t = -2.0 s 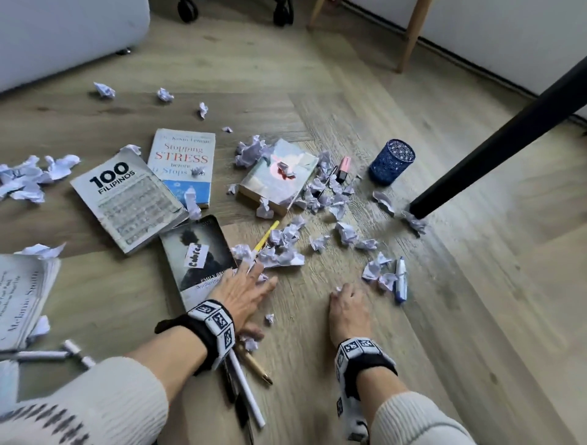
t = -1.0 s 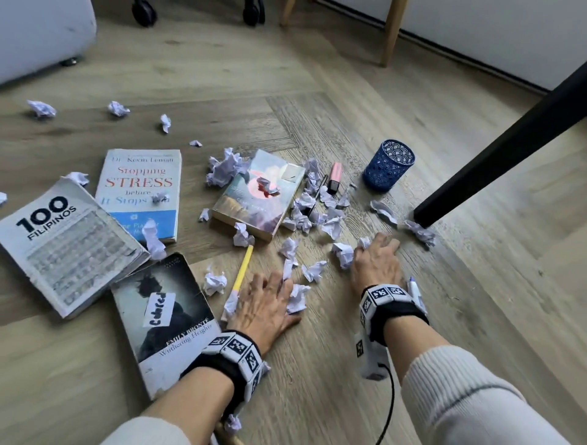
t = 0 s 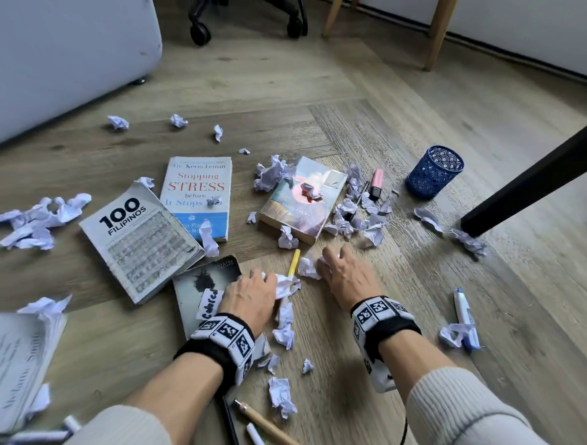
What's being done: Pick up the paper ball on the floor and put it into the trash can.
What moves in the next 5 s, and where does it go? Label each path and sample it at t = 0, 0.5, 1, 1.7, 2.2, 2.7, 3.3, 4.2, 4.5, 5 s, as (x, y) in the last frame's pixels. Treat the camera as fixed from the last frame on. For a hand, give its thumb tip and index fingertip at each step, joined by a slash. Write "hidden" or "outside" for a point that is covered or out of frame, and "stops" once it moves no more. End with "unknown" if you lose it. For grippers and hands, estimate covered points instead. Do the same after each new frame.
bunch of crumpled paper balls: (284, 285) (219, 266) hidden hidden hidden hidden hidden hidden hidden hidden
bunch of crumpled paper balls: (314, 266) (273, 245) hidden hidden hidden hidden hidden hidden hidden hidden
bunch of crumpled paper balls: hidden hidden hidden hidden outside outside outside (87, 341) (73, 364) (46, 404)
left hand: (262, 278)/(269, 279) (197, 275)/(200, 272) unknown
right hand: (321, 261)/(327, 252) (266, 244)/(275, 252) unknown

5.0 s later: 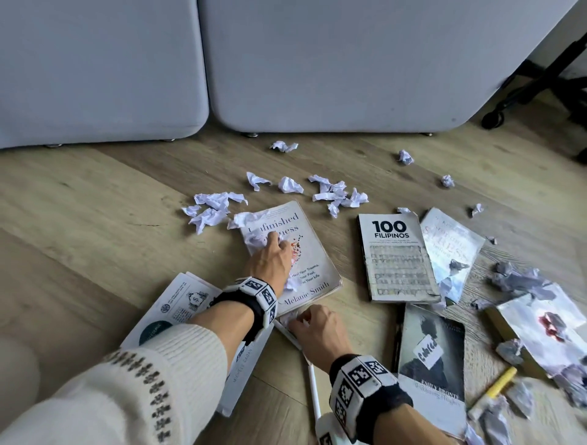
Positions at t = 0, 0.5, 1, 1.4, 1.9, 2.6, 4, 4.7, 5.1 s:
bunch of crumpled paper balls: (273, 250) (266, 261) (295, 284) (416, 399) (439, 426) (455, 412) (408, 349) (384, 328) outside
bunch of crumpled paper balls: (301, 319) (287, 319) (330, 337) (407, 381) (505, 439) outside (525, 389) (447, 295) outside
left hand: (285, 253)/(282, 243) (280, 278)/(273, 272) (301, 290)/(298, 278) (429, 407)/(425, 402) outside (471, 404)/(466, 402) (433, 367)/(431, 367) (400, 314)/(398, 307) outside
right hand: (291, 314)/(304, 327) (290, 312)/(299, 319) (331, 310)/(330, 321) (526, 415)/(532, 409) outside outside/(467, 435) (523, 387)/(530, 383) (435, 297)/(439, 301) outside

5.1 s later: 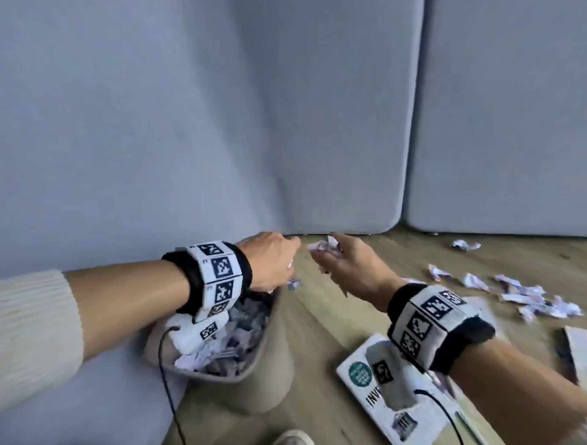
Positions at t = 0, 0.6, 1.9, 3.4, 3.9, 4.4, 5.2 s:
bunch of crumpled paper balls: (397, 290) (397, 290) (413, 283) (424, 273) (420, 263) (416, 273) (376, 245)
bunch of crumpled paper balls: (537, 301) (537, 301) (537, 301) (473, 285) (461, 288) (451, 280) (418, 258)
left hand: (290, 263)/(286, 257) (208, 284)/(213, 292) (438, 289)/(405, 265) (418, 287)/(412, 283) (440, 272)/(410, 254) (416, 273)/(416, 272) (382, 254)/(378, 257)
right hand: (313, 251)/(315, 256) (249, 250)/(252, 275) (495, 308)/(518, 290) (459, 261)/(470, 265) (451, 287)/(465, 289) (447, 267)/(441, 256) (409, 245)/(406, 251)

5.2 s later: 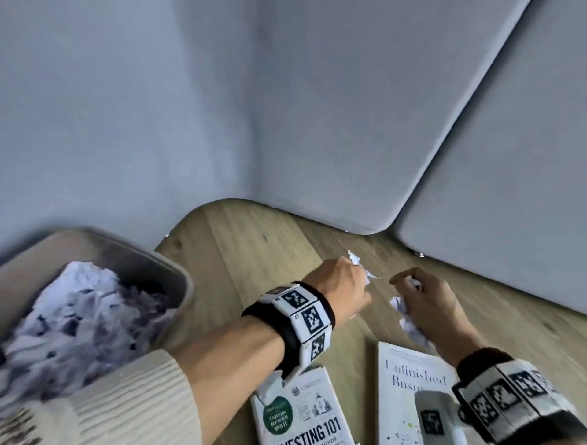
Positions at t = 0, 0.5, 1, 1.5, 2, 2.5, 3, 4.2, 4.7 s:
beige trash can: (92, 317) (92, 317) (117, 338) (332, 237) (403, 258) (398, 263) (398, 263) hidden hidden
bunch of crumpled paper balls: (358, 267) (16, 273) hidden hidden hidden hidden hidden hidden hidden
bunch of crumpled paper balls: (409, 310) (86, 250) hidden hidden hidden hidden hidden hidden hidden
left hand: (362, 286)/(354, 290) (36, 253)/(2, 275) (9, 250)/outside (292, 277)/(289, 257) (417, 274)/(416, 272) outside/(574, 435) outside outside outside
right hand: (401, 284)/(394, 290) (66, 195)/(64, 213) (158, 273)/(178, 274) (403, 260)/(387, 280) (550, 331)/(528, 332) outside outside outside unknown

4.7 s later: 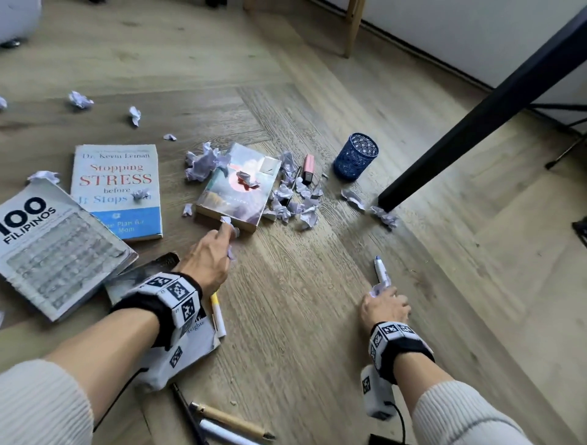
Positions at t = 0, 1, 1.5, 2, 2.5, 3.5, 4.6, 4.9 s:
bunch of crumpled paper balls: (228, 239) (195, 206) (191, 199) (202, 208) hidden hidden hidden (283, 236)
bunch of crumpled paper balls: (378, 291) (286, 203) (305, 195) (321, 207) (322, 188) (350, 187) (314, 198) (332, 237)
left hand: (224, 248)/(229, 245) (214, 226)/(215, 221) (197, 211)/(190, 191) (191, 213)/(192, 208) (274, 271)/(247, 243) (272, 281)/(249, 241) (273, 282)/(249, 243) (288, 237)/(277, 232)
right hand: (373, 296)/(389, 297) (266, 213)/(274, 212) (306, 198)/(302, 209) (319, 210)/(328, 210) (328, 195)/(327, 178) (352, 187)/(356, 178) (312, 201)/(313, 204) (332, 243)/(335, 245)

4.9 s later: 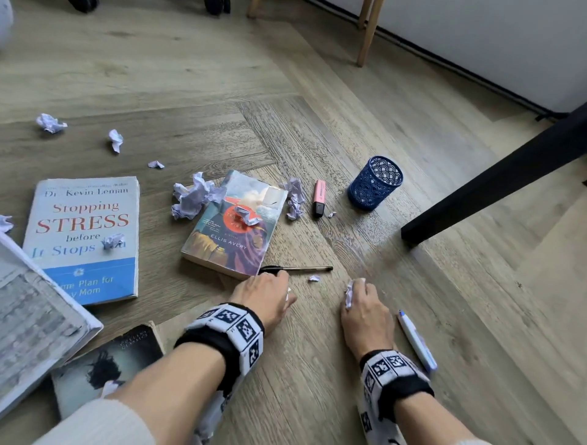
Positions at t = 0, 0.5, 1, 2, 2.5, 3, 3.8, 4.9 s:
bunch of crumpled paper balls: (288, 294) (318, 280) (334, 226) (340, 225) (325, 227) (314, 219) (296, 205) (188, 183)
left hand: (295, 293)/(281, 284) (313, 272)/(319, 267) (333, 224)/(333, 221) (330, 215)/(336, 221) (339, 225)/(321, 219) (323, 217)/(330, 215) (314, 218)/(300, 214) (212, 179)/(197, 180)
right hand: (349, 294)/(353, 296) (341, 303)/(348, 295) (345, 303)/(350, 299) (341, 319)/(348, 298) (352, 306)/(351, 301) (348, 307)/(351, 300) (346, 308)/(348, 295) (353, 300)/(353, 294)

